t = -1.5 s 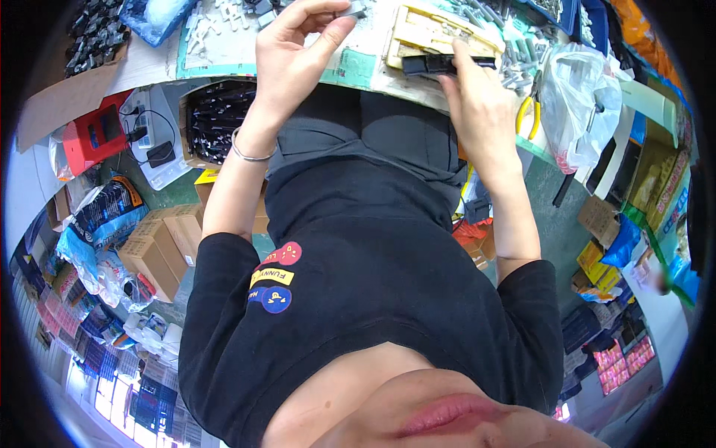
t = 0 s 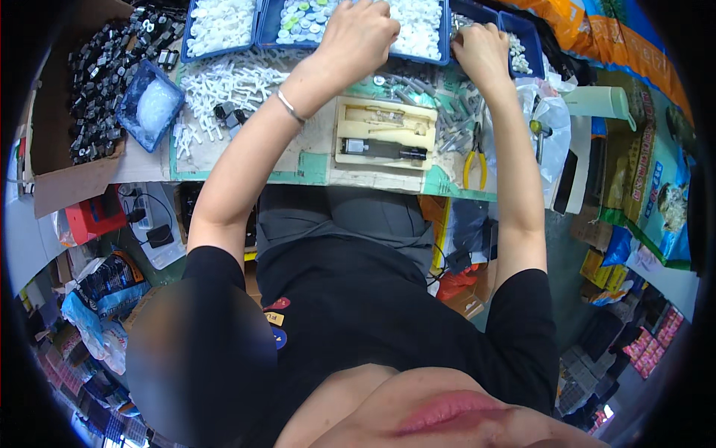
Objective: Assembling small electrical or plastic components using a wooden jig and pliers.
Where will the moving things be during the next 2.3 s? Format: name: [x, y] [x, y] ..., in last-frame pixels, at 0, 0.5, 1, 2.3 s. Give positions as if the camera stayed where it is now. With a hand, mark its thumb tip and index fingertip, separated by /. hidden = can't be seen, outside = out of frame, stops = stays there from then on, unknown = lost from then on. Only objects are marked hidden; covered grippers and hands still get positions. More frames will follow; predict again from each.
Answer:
left hand: [393, 38]/[390, 33] [404, 31]/[402, 27] [410, 24]/[412, 21] [387, 116]/[383, 102]
right hand: [460, 42]/[465, 41] [463, 36]/[464, 31] [472, 47]/[473, 45] [412, 112]/[416, 101]

